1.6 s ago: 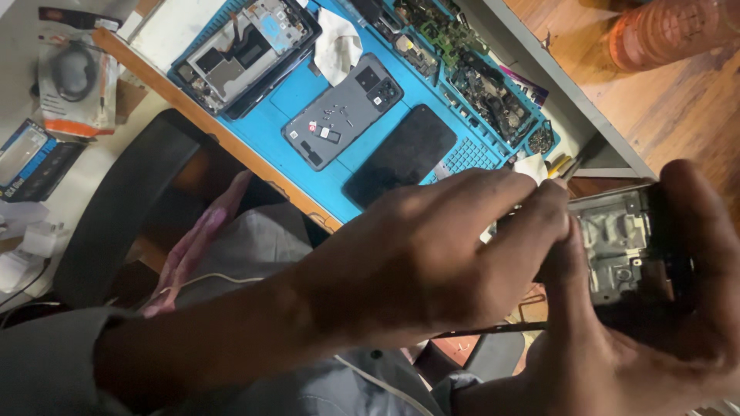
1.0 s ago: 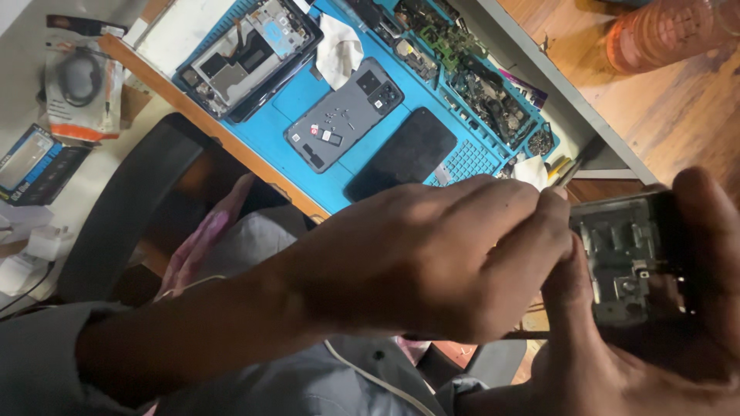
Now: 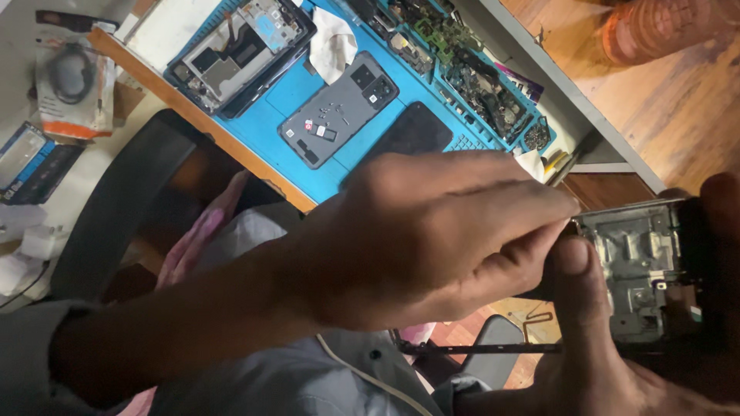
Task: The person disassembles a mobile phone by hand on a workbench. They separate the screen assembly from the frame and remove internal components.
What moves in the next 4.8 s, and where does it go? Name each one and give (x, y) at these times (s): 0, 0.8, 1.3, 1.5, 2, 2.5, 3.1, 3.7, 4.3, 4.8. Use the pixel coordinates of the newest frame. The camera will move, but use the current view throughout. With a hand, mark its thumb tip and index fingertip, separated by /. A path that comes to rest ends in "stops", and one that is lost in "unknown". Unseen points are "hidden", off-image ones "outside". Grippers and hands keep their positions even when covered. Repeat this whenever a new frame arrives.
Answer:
black phone mid-frame: (561, 281) (557, 280) (547, 278) (544, 277) (536, 275) (528, 275) (527, 273) (518, 275) (516, 275) (531, 262)
left hand: (546, 245)/(547, 226) (539, 263)/(560, 222) (505, 262)/(513, 198) (530, 257)/(526, 218) (505, 239)/(509, 201) (511, 216)/(497, 203) (493, 215)/(483, 198) (499, 214)/(499, 191) (487, 213)/(494, 190) (497, 251)/(505, 187)
right hand: (559, 238)/(703, 201) (560, 219)/(675, 173) (571, 226)/(677, 193) (570, 220)/(676, 191) (554, 214)/(662, 176) (546, 217)/(645, 174) (539, 225)/(630, 179) (546, 216)/(633, 183) (546, 216)/(634, 179) (605, 214)/(672, 187)

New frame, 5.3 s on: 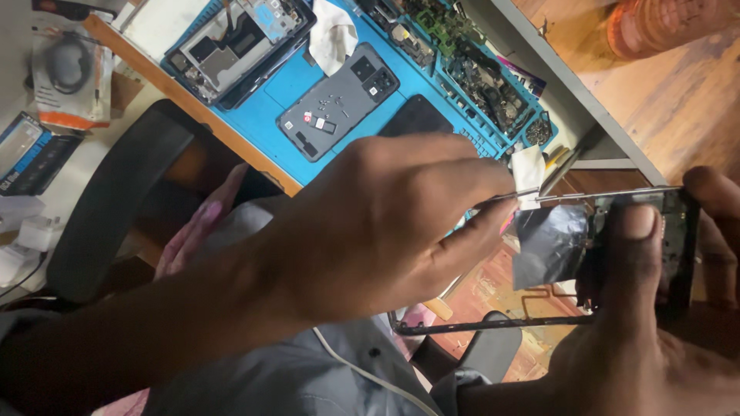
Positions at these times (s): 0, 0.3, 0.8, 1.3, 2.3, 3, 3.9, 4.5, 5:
black phone mid-frame: (541, 259) (544, 259) (544, 257) (547, 253) (545, 245) (513, 192) (498, 160) (484, 155) (493, 158)
left hand: (507, 221)/(501, 200) (511, 225)/(503, 207) (516, 223)/(510, 207) (521, 223)/(501, 213) (513, 224)/(528, 185) (483, 165)/(486, 156) (452, 148)/(457, 117) (435, 140)/(436, 118) (441, 142)/(439, 120)
right hand: (643, 212)/(694, 196) (633, 208)/(683, 199) (631, 209)/(687, 189) (630, 209)/(684, 185) (630, 208)/(704, 176) (669, 233)/(672, 151) (520, 212)/(525, 173) (511, 211)/(496, 175) (526, 215)/(531, 167)

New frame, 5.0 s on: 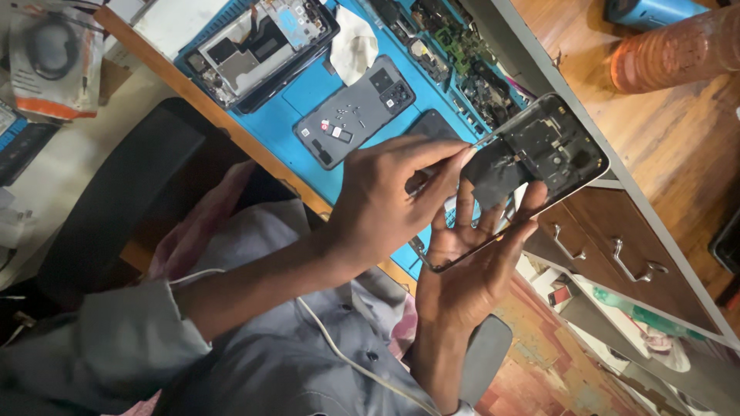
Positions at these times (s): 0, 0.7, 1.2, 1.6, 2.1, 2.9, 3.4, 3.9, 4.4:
left hand: (465, 163)/(464, 142) (460, 164)/(469, 132) (460, 158)/(463, 135) (449, 155)/(449, 138) (454, 160)/(459, 134) (461, 152)/(457, 143) (461, 165)/(465, 131) (465, 170)/(453, 162) (463, 176)/(466, 152)
right hand: (534, 235)/(538, 188) (503, 219)/(498, 188) (505, 217)/(509, 198) (493, 225)/(498, 205) (497, 212)/(521, 176) (524, 225)/(528, 175) (522, 225)/(520, 183) (518, 227)/(518, 184) (524, 235)/(527, 187)

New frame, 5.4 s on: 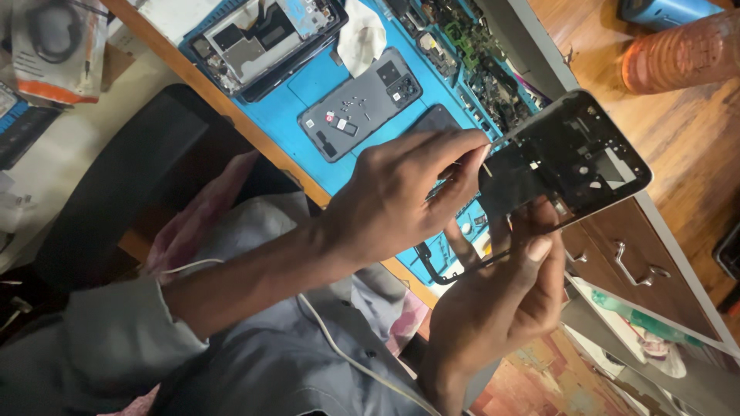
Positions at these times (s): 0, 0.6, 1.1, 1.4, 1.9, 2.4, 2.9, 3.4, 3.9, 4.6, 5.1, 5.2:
black phone mid-frame: (526, 187) (528, 197) (484, 206) (464, 238) (439, 261) (438, 254) (454, 211) (442, 172) (473, 182) (460, 173) (452, 171) (454, 171)
left hand: (481, 168)/(483, 137) (481, 204)/(498, 155) (473, 169)/(453, 176) (471, 191)/(467, 187) (464, 216)/(426, 228) (472, 214)/(452, 233) (413, 59)/(421, 73) (477, 231)/(475, 157) (464, 231)/(483, 161) (461, 223)/(474, 162) (465, 224)/(474, 154) (464, 226)/(471, 156)
right hand: (550, 241)/(548, 192) (501, 196)/(512, 196) (519, 195)/(535, 192) (510, 206)/(525, 190) (484, 225)/(495, 207) (486, 240)/(489, 218) (519, 214)/(533, 197) (488, 196)/(504, 186) (486, 202)/(494, 188) (483, 192)/(493, 178) (481, 185)/(495, 167) (480, 186)/(493, 168)

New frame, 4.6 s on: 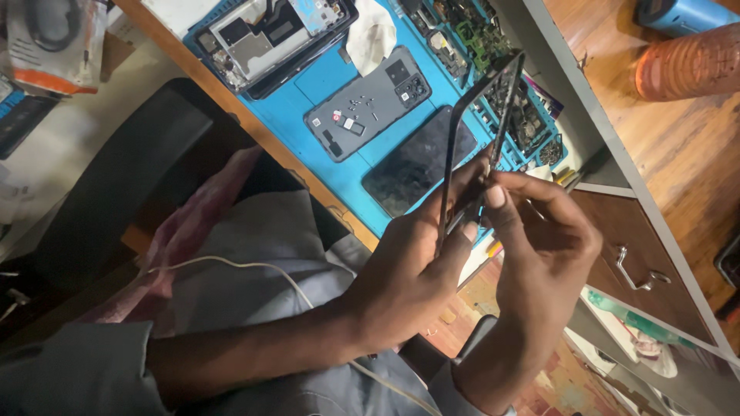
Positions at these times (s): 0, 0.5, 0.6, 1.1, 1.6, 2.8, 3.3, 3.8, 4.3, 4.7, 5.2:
black phone mid-frame: (471, 173) (463, 172) (465, 172) (456, 170) (459, 173) (463, 178) (448, 178) (443, 169) (443, 169) (434, 140) (434, 142)
left hand: (472, 225)/(486, 163) (476, 227)/(486, 155) (474, 228)/(483, 157) (473, 225)/(478, 157) (471, 223)/(481, 155) (464, 230)/(484, 161) (468, 218)/(481, 167) (474, 200)/(473, 181) (480, 201)/(471, 180) (467, 179)/(476, 166) (471, 198)/(474, 174)
right hand: (493, 194)/(503, 179) (492, 187)/(507, 168) (491, 188)/(505, 170) (491, 190)/(503, 172) (487, 183)/(506, 167) (487, 192)/(502, 182) (489, 195)/(505, 175) (487, 203)/(503, 185) (486, 208)/(505, 190) (470, 221)/(511, 184) (477, 218)/(514, 184)

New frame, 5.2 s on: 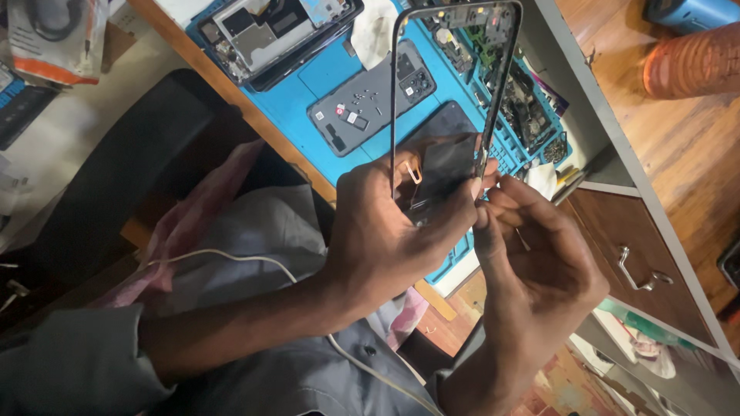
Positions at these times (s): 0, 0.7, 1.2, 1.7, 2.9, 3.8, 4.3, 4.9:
left hand: (474, 194)/(478, 171) (473, 194)/(479, 174) (476, 195)/(482, 175) (477, 183)/(484, 149) (469, 153)/(479, 140) (463, 155)/(474, 139) (463, 151)/(471, 142) (462, 150)/(468, 148)
right hand: (480, 215)/(518, 183) (481, 217)/(517, 184) (484, 216)/(518, 185) (477, 217)/(506, 184) (476, 218)/(489, 199) (470, 217)/(482, 197) stops

